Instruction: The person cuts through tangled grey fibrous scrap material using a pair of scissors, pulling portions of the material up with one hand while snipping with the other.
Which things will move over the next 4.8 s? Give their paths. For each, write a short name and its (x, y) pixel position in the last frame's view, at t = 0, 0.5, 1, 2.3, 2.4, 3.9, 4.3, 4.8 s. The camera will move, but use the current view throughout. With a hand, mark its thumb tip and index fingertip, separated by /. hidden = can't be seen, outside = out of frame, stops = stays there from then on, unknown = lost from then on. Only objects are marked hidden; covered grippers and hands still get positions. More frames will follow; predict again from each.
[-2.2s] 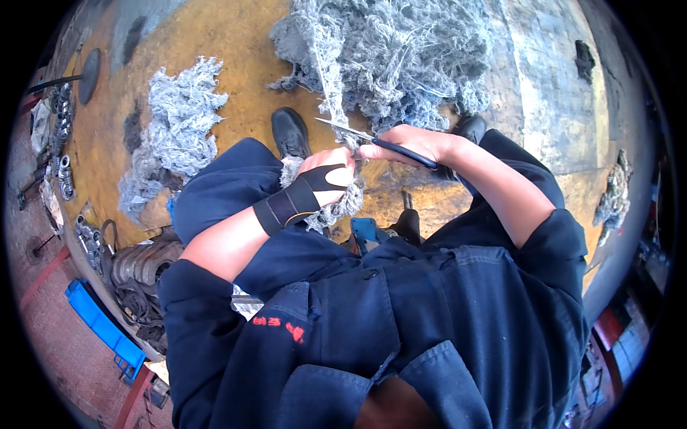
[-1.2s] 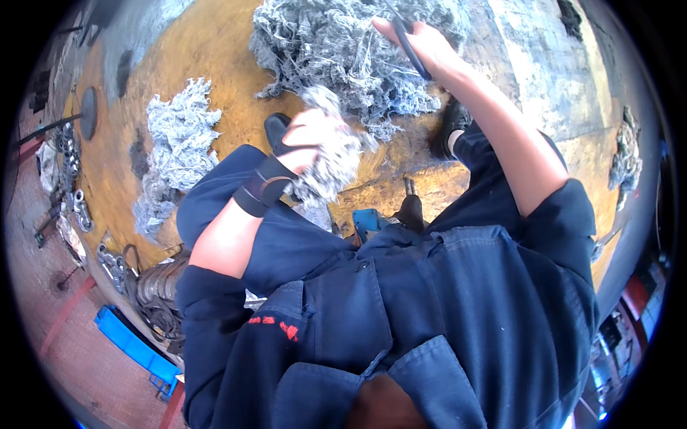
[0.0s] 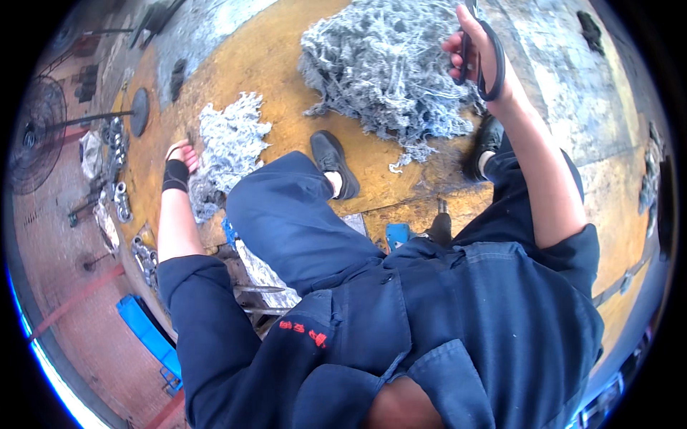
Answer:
black-handled scissors: (474, 38) (502, 42) (486, 23) (410, 17) (420, 10) (394, 16) outside outside
fluffy grey fiber clump: hidden hidden (357, 85) (335, 73) (333, 71) (391, 41) (404, 35) outside
left hand: (184, 137)/(190, 145) (411, 111)/(361, 75) (340, 82)/(344, 68) (299, 55)/(311, 44) (299, 51)/(311, 41) (350, 10)/(367, 5) (373, 38)/(381, 17) (409, 55)/(419, 52)
right hand: (456, 17)/(455, 43) (498, 13)/(481, 32) (468, 14)/(467, 38) (405, 38)/(414, 24) (413, 31)/(423, 17) (388, 43)/(410, 17) (411, 13)/outside outside

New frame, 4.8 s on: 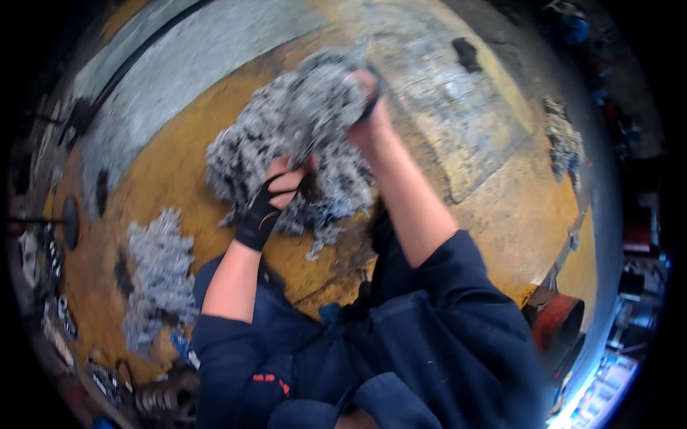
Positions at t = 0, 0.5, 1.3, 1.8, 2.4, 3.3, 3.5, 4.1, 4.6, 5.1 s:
black-handled scissors: (368, 84) (394, 78) (434, 63) (354, 80) (311, 124) (382, 81) (354, 94) (286, 111) (411, 73) (426, 109)
fluffy grey fiber clump: (324, 102) (347, 92) (385, 81) (365, 143) (352, 180) (301, 118) (290, 126) (289, 127) (353, 90) (351, 124)
left hand: (298, 161)/(307, 155) (271, 171)/(271, 149) (210, 166)/(212, 158) (300, 143)/(303, 117) (350, 179)/(357, 168) (176, 134)/(173, 128) (172, 133)/(171, 127) (238, 126)/(271, 116) (277, 142)/(314, 169) (285, 141)/(297, 130)
right hand: (354, 71)/(336, 73) (380, 67)/(366, 66) (426, 60)/(409, 58) (368, 102)/(354, 93) (335, 138)/(329, 147) (366, 82)/(355, 87) (327, 102)/(326, 105) (273, 146)/(300, 119) (385, 67)/(374, 65) (401, 91)/(377, 92)

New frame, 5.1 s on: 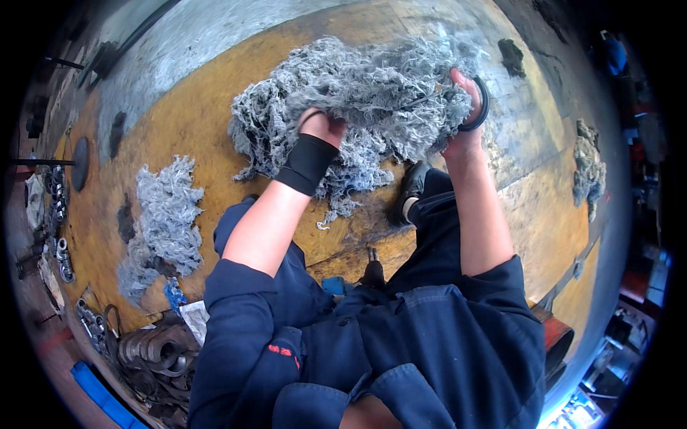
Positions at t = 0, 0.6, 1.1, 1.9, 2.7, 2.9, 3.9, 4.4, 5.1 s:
black-handled scissors: (477, 94) (479, 89) (359, 125) (290, 161) (361, 140) (344, 162) (337, 75) (373, 53) (307, 116)
fluffy grey fiber clump: (392, 94) (397, 92) (338, 116) (297, 142) (270, 190) (269, 211) (280, 204) (282, 154) (293, 192)
left hand: (317, 101)/(331, 92) (293, 110)/(305, 109) (289, 100)/(327, 118) (272, 121)/(315, 123) (238, 156)/(270, 152) (233, 158)/(281, 164) (264, 165)/(283, 150) (248, 110)/(291, 110) (279, 132)/(311, 142)
right hand: (454, 71)/(428, 66) (443, 90)/(440, 84) (339, 145)/(358, 111) (312, 183)/(313, 153) (339, 149)/(359, 154) (324, 162)/(333, 173) (314, 93)/(326, 91) (355, 61)/(373, 64) (299, 140)/(315, 130)

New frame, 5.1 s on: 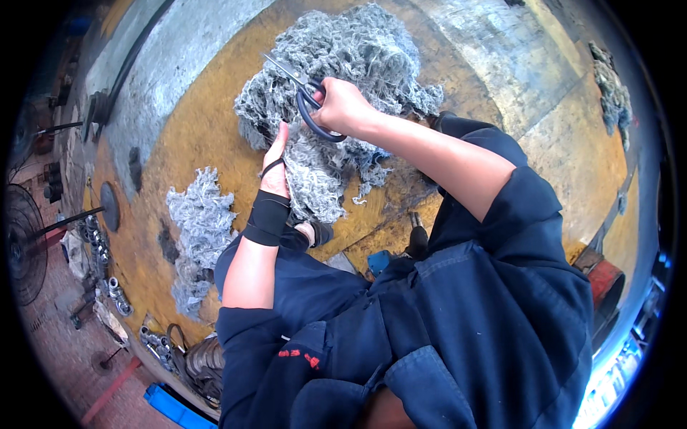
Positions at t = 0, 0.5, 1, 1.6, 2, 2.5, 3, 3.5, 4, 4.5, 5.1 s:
black-handled scissors: (306, 97) (289, 150) (322, 195) (287, 200) (281, 168) (292, 144) (320, 118) (329, 127) (319, 128) (326, 110) (385, 38)
fluffy grey fiber clump: (313, 177) (285, 208) (228, 214) (224, 217) (222, 195) (249, 156) (279, 128) (276, 123) (269, 117) (278, 108) (277, 118)
left hand: (283, 121)/(319, 122) (280, 168)/(293, 155) (215, 209)/(222, 173) (230, 227)/(230, 182) (237, 187)/(211, 146) (253, 153)/(258, 136) (292, 124)/(290, 105) (280, 112)/(279, 92) (283, 112)/(281, 98) (295, 101)/(297, 93) (267, 91)/(263, 75)
right hand: (304, 124)/(319, 108) (294, 169)/(309, 152) (301, 187)/(331, 225) (268, 186)/(296, 230) (265, 166)/(286, 200) (278, 121)/(297, 180) (308, 95)/(316, 159) (312, 89)/(317, 158) (307, 98)/(328, 156) (316, 74)/(332, 134) (388, 5)/(368, 41)

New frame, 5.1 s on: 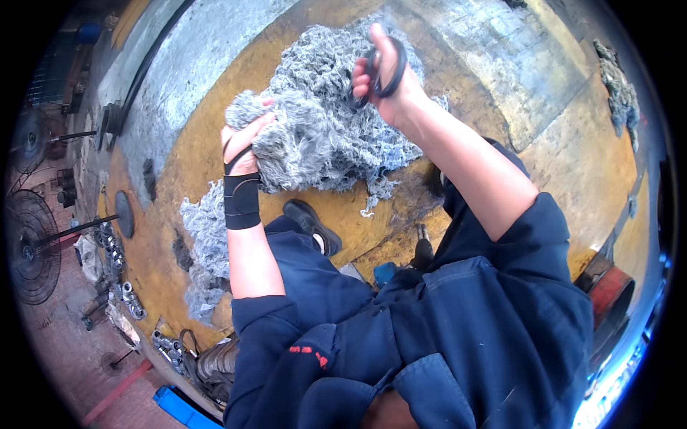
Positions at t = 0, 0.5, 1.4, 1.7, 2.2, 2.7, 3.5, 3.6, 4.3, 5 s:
black-handled scissors: (379, 59) (318, 168) (345, 125) (367, 84) (400, 78) (402, 71) (320, 90) (314, 87) (339, 53) (316, 73)
fluffy grey fiber clump: (281, 139) (226, 205) (169, 243) (200, 214) (211, 182) stops
fluffy grey fiber clump: hidden hidden hidden hidden hidden (302, 153) (252, 84) (250, 83) (281, 86) (310, 83)
left hand: (270, 114)/(266, 98) (205, 173)/(215, 158) (146, 255)/(153, 257) (186, 206)/(188, 209) (337, 160)/(299, 139) (290, 147)/(290, 134) (205, 67)/(206, 62) (206, 67)/(208, 61) (253, 103)/(251, 96) (292, 80)/(322, 79)
right hand: (380, 25)/(364, 63) (290, 151)/(320, 191) (323, 103)/(338, 137) (348, 72)/(347, 92) (376, 61)/(375, 77) (372, 55)/(372, 70) (308, 121)/(329, 108) (301, 123)/(322, 109) (315, 77)/(329, 59) (312, 105)/(340, 71)

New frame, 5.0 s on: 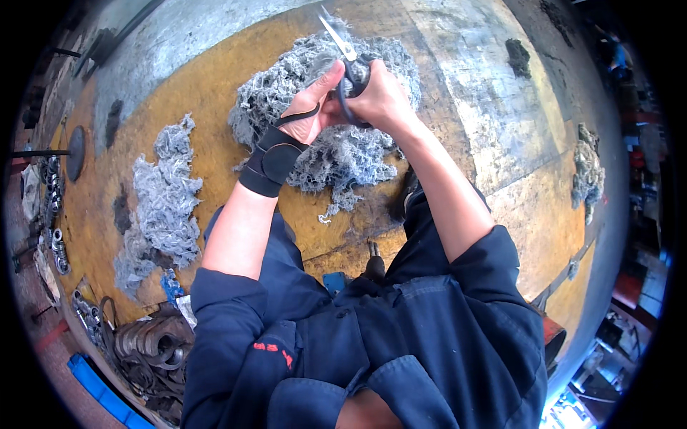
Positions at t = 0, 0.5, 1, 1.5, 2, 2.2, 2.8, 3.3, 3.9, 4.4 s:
black-handled scissors: (350, 71) (420, 66) (442, 75) (421, 80) (412, 75) (414, 81) (472, 92) (445, 93) (358, 135) (346, 163)
fluffy grey fiber clump: (343, 77) (377, 66) (404, 72) (360, 74) (362, 72) (373, 80) (432, 90) (400, 98) (341, 138) (334, 176)
left hand: (337, 67)/(356, 79) (352, 129)/(322, 96) (302, 96)/(302, 89) (277, 65)/(267, 62) (320, 95)/(314, 64) (342, 116)/(340, 88) (264, 117)/(265, 112) (345, 121)/(373, 144) (308, 105)/(342, 109) (324, 135)/(341, 139)
right hand: (336, 98)/(369, 78) (382, 67)/(398, 58) (413, 71)/(432, 67) (380, 90)/(395, 58) (369, 79)/(370, 59) (382, 85)/(376, 72) (454, 74)/(450, 75) (415, 75)/(409, 76) (340, 166)/(365, 138) (331, 177)/(337, 171)

